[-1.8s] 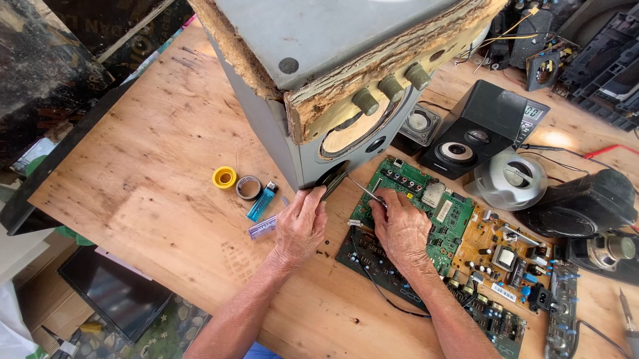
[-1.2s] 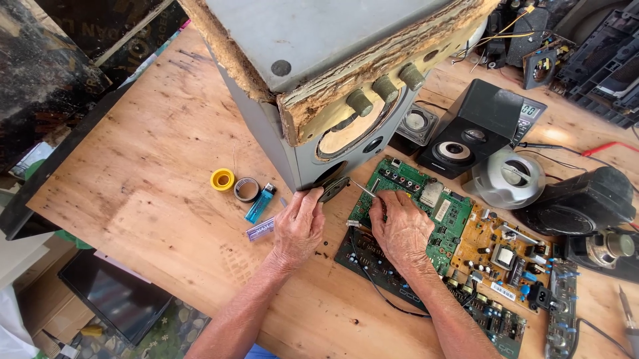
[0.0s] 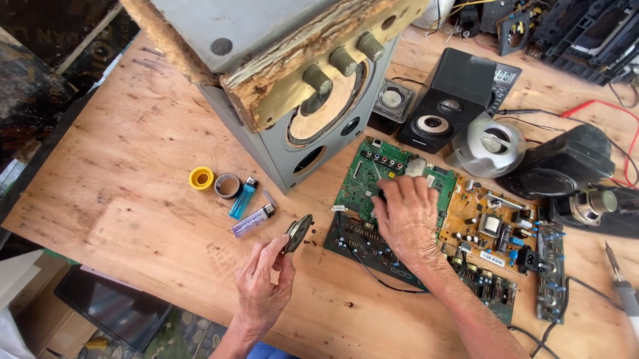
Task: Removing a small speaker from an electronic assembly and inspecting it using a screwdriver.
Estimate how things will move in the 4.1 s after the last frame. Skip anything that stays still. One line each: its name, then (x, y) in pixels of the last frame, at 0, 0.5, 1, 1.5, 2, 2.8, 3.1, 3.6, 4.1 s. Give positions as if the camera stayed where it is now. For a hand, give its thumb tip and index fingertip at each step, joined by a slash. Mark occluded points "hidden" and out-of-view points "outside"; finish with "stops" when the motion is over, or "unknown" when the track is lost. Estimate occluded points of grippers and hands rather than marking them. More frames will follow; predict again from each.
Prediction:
small round metal-framed speaker: (298, 234) (300, 243) (302, 245) (283, 238) (277, 235) stops
left hand: (285, 253)/(285, 238) (291, 263)/(286, 250) (293, 266)/(289, 251) (281, 261)/(271, 249) (273, 257)/(265, 246) (267, 255)/(259, 243) stops
right hand: (376, 195)/(384, 185) (319, 221)/(321, 223) (317, 228)/(326, 230) (322, 231)/(332, 233) (318, 239)/(324, 225) (315, 235)/(313, 233) (306, 241)/(308, 231) (298, 238)/(304, 228) (330, 205)/(338, 215)

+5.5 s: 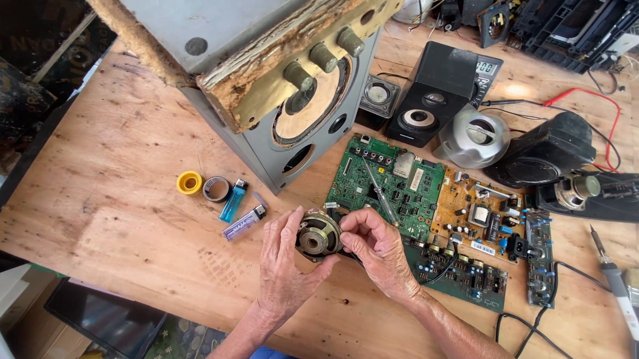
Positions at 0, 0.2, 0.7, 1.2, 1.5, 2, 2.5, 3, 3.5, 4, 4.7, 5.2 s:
small round metal-framed speaker: (316, 236) (322, 233) (307, 234) (313, 199) (332, 186) (320, 177) (337, 203) (441, 358) (432, 344) (425, 335) (404, 280) (336, 185)
clear-handled tester screwdriver: (380, 194) (380, 194) (380, 194) (380, 194) (380, 194) (380, 194) (380, 194) (374, 204) (372, 200) (364, 205) (407, 197) (438, 201)
left hand: (335, 253)/(299, 211) (335, 246)/(306, 207) (325, 248)/(291, 208) (278, 186)/(344, 193) (304, 172)/(361, 181) (311, 186)/(329, 156) (351, 233)/(335, 172) outside/(457, 332) outside/(448, 313) outside/(439, 305) (407, 316)/(407, 243) (301, 177)/(358, 180)
right hand: (343, 236)/(344, 229) (346, 235)/(350, 230) (369, 249)/(368, 243) (404, 247)/(404, 244) (405, 248)/(406, 244) (403, 242)/(405, 220) (410, 250)/(400, 219) (403, 244)/(387, 218) (392, 229)/(389, 218) (378, 219)/(386, 212) (434, 198)/(436, 193) (493, 206)/(482, 195)

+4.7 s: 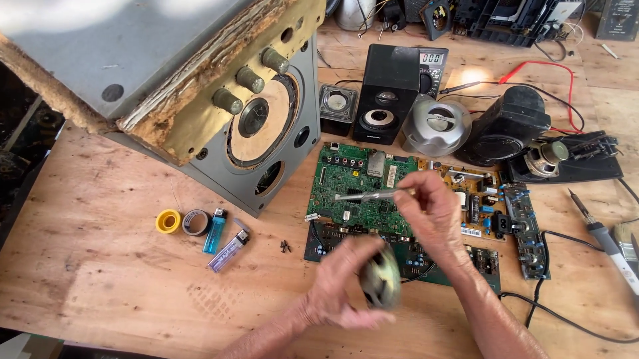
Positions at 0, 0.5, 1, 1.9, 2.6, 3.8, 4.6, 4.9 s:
small round metal-framed speaker: (379, 278) (303, 198) (309, 201) (315, 205) (304, 200) (296, 228) (296, 213) (288, 210)
clear-handled tester screwdriver: (377, 195) (401, 194) (393, 193) (371, 213) (371, 204) (375, 206) (376, 199) (376, 196)
left hand: (387, 314)/(377, 241) (266, 196)/(323, 189) (275, 197)/(327, 191) (286, 205)/(322, 178) (268, 198)/(315, 176) (258, 250)/(325, 209) (271, 234)/(305, 196) (251, 226)/(310, 196)
right hand: (400, 191)/(401, 187) (447, 189)/(436, 180) (423, 199)/(424, 187) (372, 226)/(373, 212) (358, 216)/(370, 200) (394, 203)/(389, 196) (392, 191)/(384, 192) (400, 190)/(390, 188)

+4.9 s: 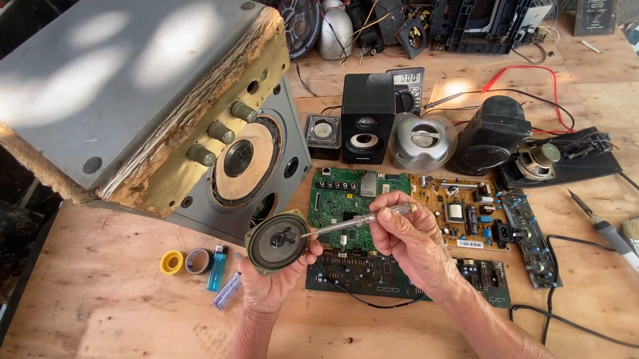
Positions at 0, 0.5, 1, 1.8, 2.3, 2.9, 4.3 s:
small round metal-framed speaker: (279, 241) (289, 247) (292, 234) (316, 233) (320, 233) (311, 230) (336, 233)
clear-handled tester screwdriver: (361, 220) (364, 221) (375, 219) (368, 253) (362, 266) (385, 267) (392, 293)
left hand: (242, 262)/(301, 224) (256, 265)/(312, 233) (286, 266)/(285, 227) (334, 247)/(299, 228) (336, 249)/(303, 232) (318, 251)/(296, 218) (311, 246)/(331, 230)
right hand: (383, 212)/(374, 212) (384, 211)/(375, 212) (393, 216)/(387, 212) (359, 261)/(366, 248) (347, 269)/(356, 258) (378, 275)/(384, 261) (400, 326)/(404, 318)

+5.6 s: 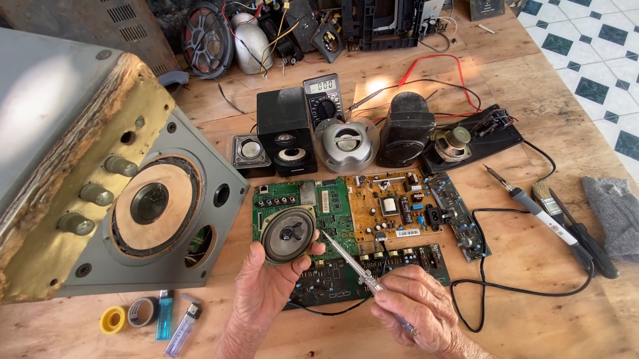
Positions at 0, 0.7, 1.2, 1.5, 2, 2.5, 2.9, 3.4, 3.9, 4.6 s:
small round metal-framed speaker: (289, 235) (301, 254) (301, 265) (299, 273) (295, 270) (273, 261) (267, 268) (257, 270) (279, 270) (297, 275)
clear-handled tester screwdriver: (369, 282) (364, 297) (358, 308) (355, 317) (392, 323) (404, 300) (384, 282) (383, 261) (396, 268) (313, 273)
left hand: (260, 246)/(299, 224) (316, 272)/(295, 244) (313, 286)/(297, 261) (313, 293)/(294, 272) (310, 289)/(279, 275) (249, 283)/(261, 259) (233, 283)/(265, 255) (220, 287)/(267, 255) (300, 295)/(255, 254) (301, 288)/(299, 268)
right hand: (374, 306)/(379, 291) (368, 314)/(372, 297) (360, 324)/(362, 302) (356, 330)/(358, 309) (393, 334)/(399, 321) (421, 318)/(420, 298) (401, 293)/(401, 274) (401, 261)/(395, 252) (398, 254)/(378, 254) (335, 270)/(323, 265)

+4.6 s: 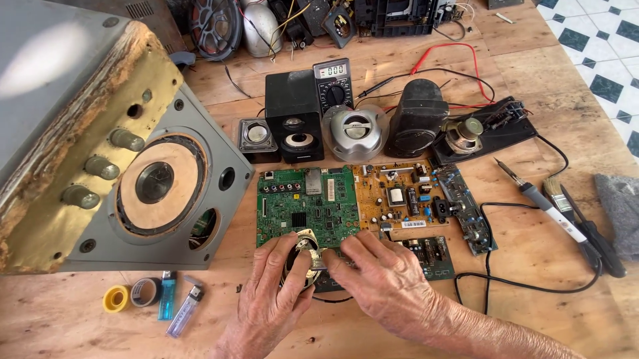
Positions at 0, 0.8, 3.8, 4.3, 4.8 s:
small round metal-framed speaker: (303, 261) (325, 287) (239, 269) (190, 325) (103, 318)
clear-handled tester screwdriver: (321, 259) (389, 248) (453, 253) stops
left hand: (306, 275)/(305, 255) (338, 331)/(305, 239) (191, 278)/(274, 242) (136, 347)/(229, 282) (53, 357)/(123, 296)

